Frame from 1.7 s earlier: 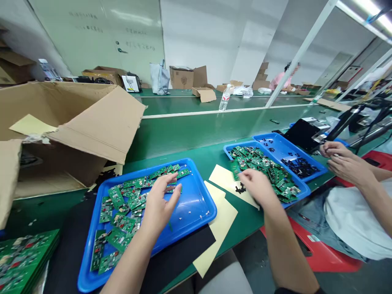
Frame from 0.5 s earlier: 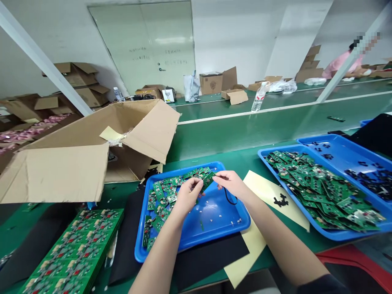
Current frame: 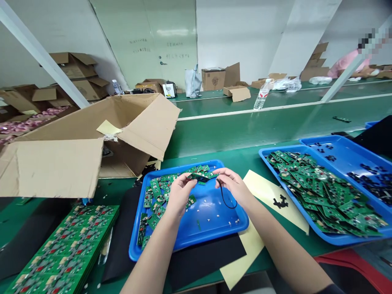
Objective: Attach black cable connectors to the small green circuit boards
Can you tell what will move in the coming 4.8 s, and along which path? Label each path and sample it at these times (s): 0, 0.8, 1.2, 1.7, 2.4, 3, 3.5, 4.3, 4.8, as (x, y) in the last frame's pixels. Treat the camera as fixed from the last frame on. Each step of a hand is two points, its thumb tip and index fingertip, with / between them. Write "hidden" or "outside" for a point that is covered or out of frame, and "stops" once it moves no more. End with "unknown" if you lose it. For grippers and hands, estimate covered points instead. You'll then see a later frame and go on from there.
small green circuit board: (200, 178) (199, 188) (203, 192) (200, 191) (197, 191) (203, 193) (204, 194) (209, 195) (209, 196)
thin black strip: (225, 199) (214, 201) (212, 195) (214, 191) (211, 180) (211, 184) (220, 193) (215, 185) (213, 186)
left hand: (197, 181)/(195, 180) (208, 190)/(209, 190) (205, 196)/(208, 196) (207, 192)/(208, 193) (204, 179)/(205, 180) (208, 185)/(212, 185) (207, 186)/(209, 189) (213, 187)/(220, 187) (214, 186)/(220, 183)
right hand: (218, 175)/(214, 175) (217, 189)/(208, 177) (216, 193)/(202, 180) (217, 185)/(210, 172) (219, 184)/(217, 184) (216, 185)/(209, 175) (216, 186)/(211, 180) (215, 186)/(216, 194) (214, 187)/(217, 197)

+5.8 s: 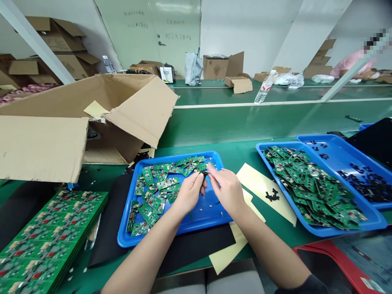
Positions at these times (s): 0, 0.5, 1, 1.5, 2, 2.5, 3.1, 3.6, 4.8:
thin black strip: (207, 173) (213, 177) (212, 180) (220, 174) (210, 176) (213, 174) (218, 181) (217, 179) (208, 179)
left hand: (204, 174)/(206, 187) (211, 179)/(210, 194) (203, 171)/(208, 181) (207, 177)/(208, 191) (208, 178)/(207, 193) (207, 180)/(207, 193) (209, 183)/(208, 171) (207, 180)/(205, 173) (204, 177)/(202, 171)
right hand: (211, 175)/(204, 168) (216, 171)/(211, 173) (210, 178)/(211, 186) (214, 172)/(212, 175) (215, 178)/(204, 171) (213, 176)/(217, 153) (214, 177)/(212, 178) (213, 179)/(211, 182) (209, 186)/(205, 177)

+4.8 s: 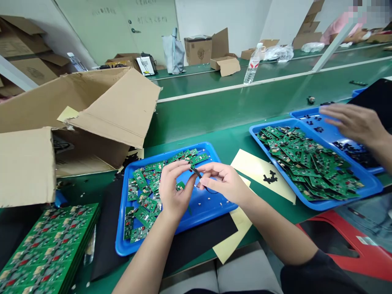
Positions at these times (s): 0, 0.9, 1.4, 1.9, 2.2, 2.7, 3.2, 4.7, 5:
small green circuit board: (193, 171) (203, 175) (204, 186) (201, 190) (203, 192) (200, 175) (198, 172) (202, 174) (202, 175)
thin black strip: (199, 175) (208, 177) (218, 174) (212, 170) (209, 165) (211, 159) (214, 159) (209, 176) (209, 179)
left hand: (195, 174)/(190, 168) (204, 185)/(202, 169) (202, 182)/(204, 172) (202, 183)/(206, 186) (205, 185)/(208, 187) (205, 181)/(204, 169) (202, 178)/(202, 165) (199, 177)/(200, 172) (203, 179)/(200, 171)
right hand: (200, 182)/(196, 173) (205, 174)/(203, 173) (208, 172)/(205, 175) (212, 169)/(206, 173) (213, 168)/(203, 156) (218, 165)/(213, 147) (212, 169)/(208, 171) (210, 181)/(200, 169) (210, 181)/(200, 170)

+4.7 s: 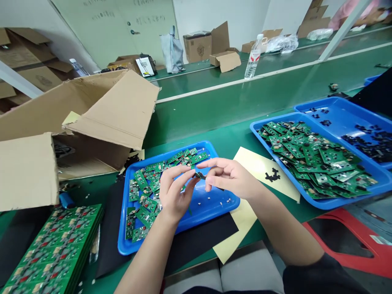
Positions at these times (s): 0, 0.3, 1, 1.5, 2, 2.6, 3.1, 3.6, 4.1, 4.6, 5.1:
small green circuit board: (198, 175) (198, 176) (199, 174) (202, 174) (200, 175) (197, 176) (193, 174) (197, 175) (200, 179) (202, 184) (198, 187)
thin black strip: (205, 177) (205, 180) (204, 175) (207, 174) (204, 176) (202, 177) (200, 175) (200, 172) (200, 171) (206, 173) (203, 178)
left hand: (196, 177)/(196, 174) (200, 180)/(195, 172) (195, 176)/(198, 173) (191, 177)/(198, 174) (195, 176)/(197, 174) (194, 177)/(195, 174) (195, 177)/(195, 166) (198, 179)/(197, 162) (198, 176)/(196, 161) (199, 176)/(200, 169) (195, 183)/(199, 181)
right hand: (206, 182)/(196, 170) (206, 182)/(196, 171) (207, 177)/(206, 179) (208, 175)/(211, 178) (205, 177)/(209, 181) (200, 178)/(200, 180) (200, 176)/(198, 172) (199, 173)/(204, 173) (202, 173)/(201, 175) (202, 174)/(202, 179) (200, 178)/(198, 182)

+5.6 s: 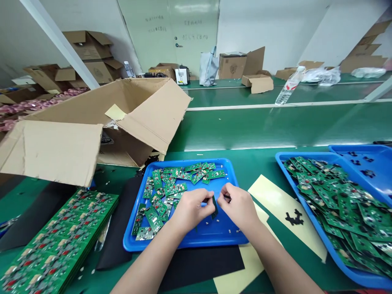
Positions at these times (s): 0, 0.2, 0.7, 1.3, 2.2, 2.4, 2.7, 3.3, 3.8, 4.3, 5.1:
small green circuit board: (214, 207) (214, 204) (231, 193) hidden hidden hidden hidden hidden hidden hidden hidden
small green circuit board: hidden hidden hidden hidden hidden (176, 188) (212, 186) (212, 181) (198, 189) (198, 187) (204, 189)
thin black strip: (226, 198) (232, 188) (249, 186) hidden hidden hidden (223, 182) (227, 180) (220, 184) (212, 190) (214, 200)
left hand: (209, 199)/(213, 201) (211, 194)/(212, 196) (218, 189)/(214, 179) (193, 184)/(191, 177) (172, 197)/(174, 192) (181, 194)/(176, 189) (212, 194)/(207, 195) (210, 187)/(205, 183) (200, 184)/(199, 184) (212, 191)/(209, 190) (217, 196)/(210, 201)
right hand: (222, 195)/(223, 200) (218, 193)/(226, 189) (237, 190)/(244, 183) (354, 181)/(353, 169) (217, 189)/(214, 190) (215, 193)/(213, 191) (219, 190)/(222, 181) (228, 180)/(226, 180) (227, 184)/(219, 180) (224, 192)/(211, 187) (222, 194)/(214, 192)

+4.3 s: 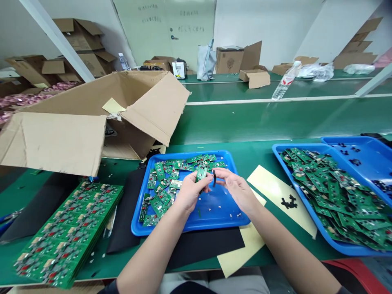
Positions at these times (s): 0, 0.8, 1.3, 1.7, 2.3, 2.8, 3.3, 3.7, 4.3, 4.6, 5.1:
small green circuit board: (201, 175) (206, 177) (206, 176) (204, 175) (205, 177) (207, 183) (210, 191) (211, 191) stops
thin black strip: (214, 177) (216, 186) (214, 185) (213, 183) (217, 179) stops
left hand: (214, 178)/(211, 178) (219, 183)/(212, 188) (216, 181)/(209, 188) (215, 181)/(208, 190) (218, 178)/(211, 188) (214, 178)/(217, 172) (218, 181)/(222, 185) (217, 185)/(222, 181) (218, 183)/(227, 182) (217, 183)/(226, 183) (217, 181)/(225, 184)
right hand: (226, 178)/(213, 175) (223, 180)/(216, 179) (222, 180)/(215, 177) (223, 178)/(216, 173) (220, 184)/(221, 192) (225, 186)/(225, 192) stops

